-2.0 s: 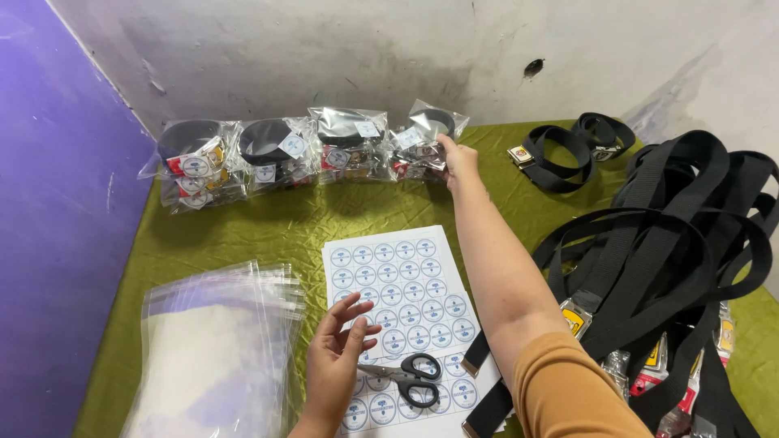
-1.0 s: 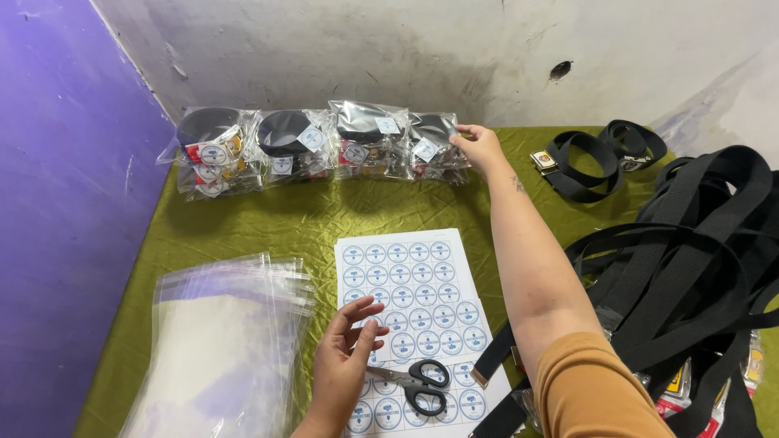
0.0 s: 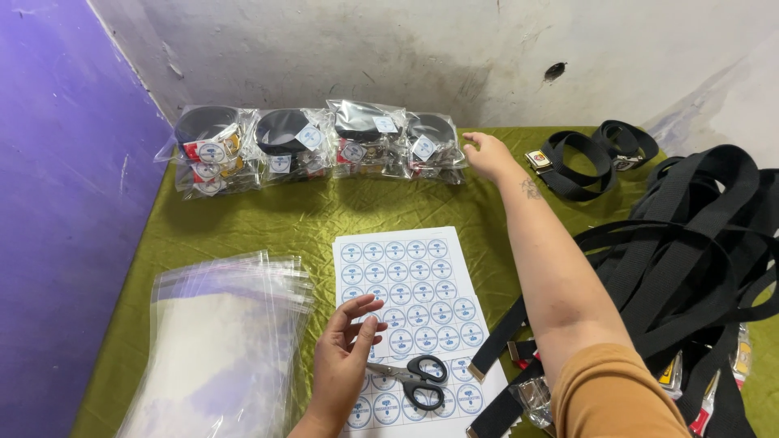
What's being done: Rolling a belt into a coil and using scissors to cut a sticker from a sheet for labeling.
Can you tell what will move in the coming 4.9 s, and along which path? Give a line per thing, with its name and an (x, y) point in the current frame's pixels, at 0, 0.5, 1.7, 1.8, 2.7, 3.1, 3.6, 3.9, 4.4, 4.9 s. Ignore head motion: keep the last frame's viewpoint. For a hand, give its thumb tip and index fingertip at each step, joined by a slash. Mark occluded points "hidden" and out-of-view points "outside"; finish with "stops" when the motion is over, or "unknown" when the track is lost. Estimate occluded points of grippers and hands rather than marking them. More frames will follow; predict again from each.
black belt with yellow buckle and red tag: (602, 330) (602, 330) (588, 321) (587, 319) (511, 306) (461, 321) (444, 312) (429, 298) (412, 343) (392, 310)
left hand: (374, 321)/(374, 299) (381, 324)/(383, 306) (407, 358)/(401, 332) (407, 358)/(402, 332) (432, 378)/(404, 308) (394, 336)/(389, 322) (331, 301)/(327, 298) (304, 297)/(296, 295) (393, 360)/(392, 307) (268, 317)/(281, 321)
right hand: (467, 146)/(464, 135) (541, 192)/(532, 162) (578, 338)/(576, 314) (578, 341)/(575, 312) (483, 315)/(481, 302) (439, 338)/(434, 322) (475, 323)/(474, 321) (488, 307)/(491, 304) (435, 349)/(440, 338) (460, 315)/(467, 309)

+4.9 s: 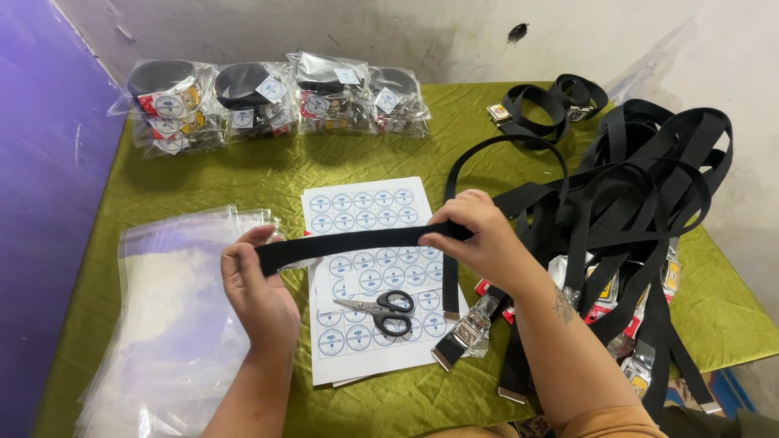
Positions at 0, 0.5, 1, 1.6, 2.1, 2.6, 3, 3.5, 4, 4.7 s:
black belt with yellow buckle and red tag: (359, 240) (362, 243) (351, 264) (331, 251) (328, 237) (315, 250) (294, 240) (280, 243) (279, 241) (337, 128)
black belt with metal tip: (511, 137) (511, 137) (511, 137) (511, 137) (511, 137) (511, 137) (511, 137) (506, 150) (558, 145) (570, 141)
left hand: (240, 247)/(253, 250) (344, 266)/(315, 245) (301, 260)/(319, 235) (242, 249)/(242, 231) (344, 266)/(368, 279) (272, 248)/(292, 246) (327, 255)/(351, 242) (273, 254)/(294, 244) (271, 251)/(294, 243) (399, 285)/(393, 259)
right hand: (421, 236)/(427, 231) (421, 240)/(428, 233) (411, 265)/(418, 260) (419, 267)/(420, 263) (387, 274)/(391, 274) (393, 272)/(395, 271) (381, 265)/(382, 272) (443, 219)/(447, 197) (505, 204)/(511, 181) (394, 223)/(380, 209)

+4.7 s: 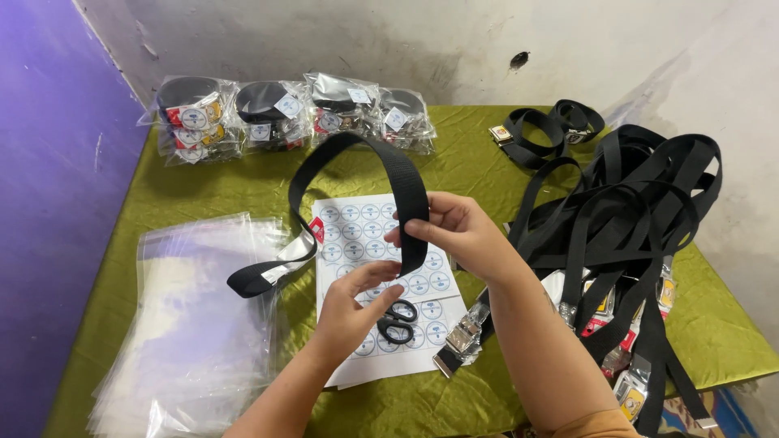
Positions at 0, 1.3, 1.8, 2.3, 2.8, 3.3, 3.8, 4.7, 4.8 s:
black belt with yellow buckle and red tag: (353, 141) (423, 175) (398, 171) (385, 183) (377, 194) (372, 203) (408, 210) (373, 209) (375, 211)
left hand: (404, 290)/(399, 265) (401, 212)/(410, 193) (370, 176)/(392, 157) (381, 206)/(380, 144) (350, 187)/(354, 132) (353, 192)/(371, 154) (403, 249)/(401, 164) (334, 201)/(374, 180) (343, 206)/(383, 179)
right hand: (403, 229)/(390, 216) (448, 156)/(444, 135) (383, 203)/(383, 188) (387, 203)/(379, 201) (426, 192)/(404, 134) (395, 180)/(389, 173) (412, 176)/(414, 166) (418, 186)/(383, 182) (387, 214)/(367, 208)

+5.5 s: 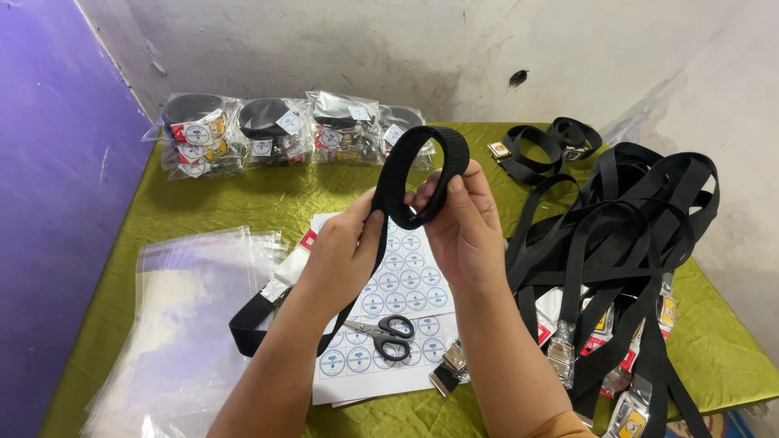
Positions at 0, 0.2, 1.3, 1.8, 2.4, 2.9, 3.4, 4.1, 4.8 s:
black belt with yellow buckle and red tag: (417, 179) (419, 179) (394, 225) (391, 193) (354, 202) (402, 238) (388, 208) (395, 217) (364, 213)
left hand: (376, 215)/(391, 190) (386, 219)/(404, 187) (363, 240)/(377, 195) (370, 211)/(378, 170) (340, 196)/(344, 171) (388, 218)/(372, 157) (364, 214)/(357, 172) (393, 232)/(378, 173) (312, 211)/(341, 163)
right hand: (456, 183)/(447, 172) (454, 189)/(443, 181) (385, 246)/(383, 189) (379, 210)/(394, 168) (370, 224)/(370, 170) (382, 223)/(385, 178) (435, 188)/(424, 166) (421, 199)/(414, 174) (404, 224)/(384, 178)

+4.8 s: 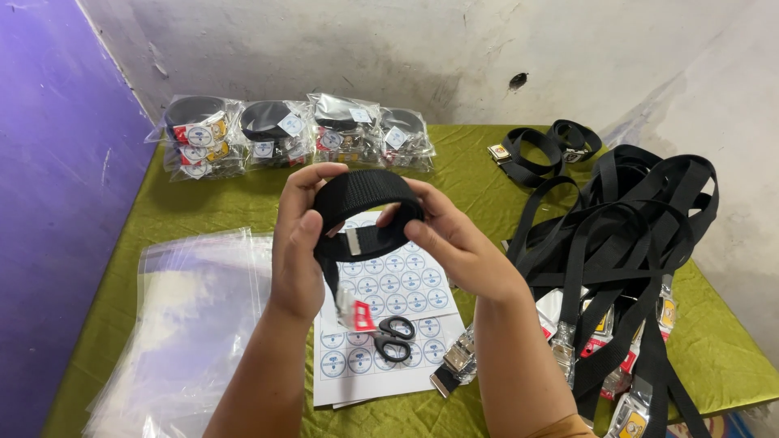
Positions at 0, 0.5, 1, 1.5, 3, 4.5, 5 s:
black belt with yellow buckle and red tag: (368, 214) (386, 241) (421, 212) (370, 204) (378, 229) (414, 252) (433, 234)
clear plastic bag: (198, 335) (198, 335) (198, 335) (198, 335) (198, 335) (212, 314) (297, 292)
left hand: (317, 212)/(345, 164) (346, 205)/(374, 175) (381, 223)/(404, 189) (364, 202)/(367, 185) (381, 254)/(378, 234) (251, 283)/(254, 266) (320, 290)/(340, 273)
right hand: (407, 225)/(387, 179) (375, 241)/(373, 195) (483, 176)/(452, 147) (417, 188)/(407, 165) (386, 259)/(382, 231) (411, 281)/(414, 267) (428, 252)/(436, 247)

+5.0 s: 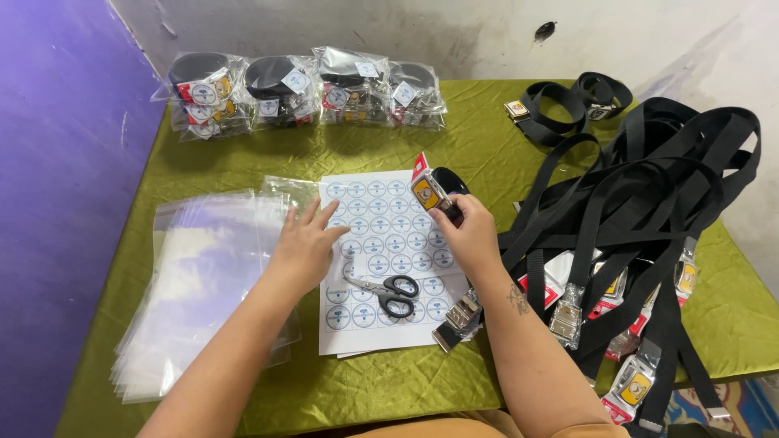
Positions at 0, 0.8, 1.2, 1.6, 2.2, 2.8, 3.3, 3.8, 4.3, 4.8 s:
black belt with yellow buckle and red tag: (438, 193) (395, 212) (392, 215) (387, 211) (416, 209) (428, 212) (424, 213) (386, 230) (396, 226) (395, 224)
clear plastic bag: (302, 249) (311, 228) (311, 228) (311, 228) (311, 228) (319, 211) (312, 206) stops
left hand: (326, 249)/(346, 233) (377, 218)/(386, 215) (377, 220)/(382, 215) (382, 224)/(383, 218) (389, 235)/(377, 218) (366, 243)/(367, 241) (350, 238)/(344, 214) (355, 238)/(349, 208) (362, 228)/(374, 215) (364, 222)/(378, 207)
right hand: (433, 212)/(442, 207) (388, 235)/(399, 218) (391, 228)/(395, 233) (398, 233)/(389, 206) (420, 216)/(415, 194) (429, 221)/(425, 200) (425, 222)/(419, 201) (395, 251)/(382, 227) (390, 247)/(377, 230) (385, 248)/(368, 234)

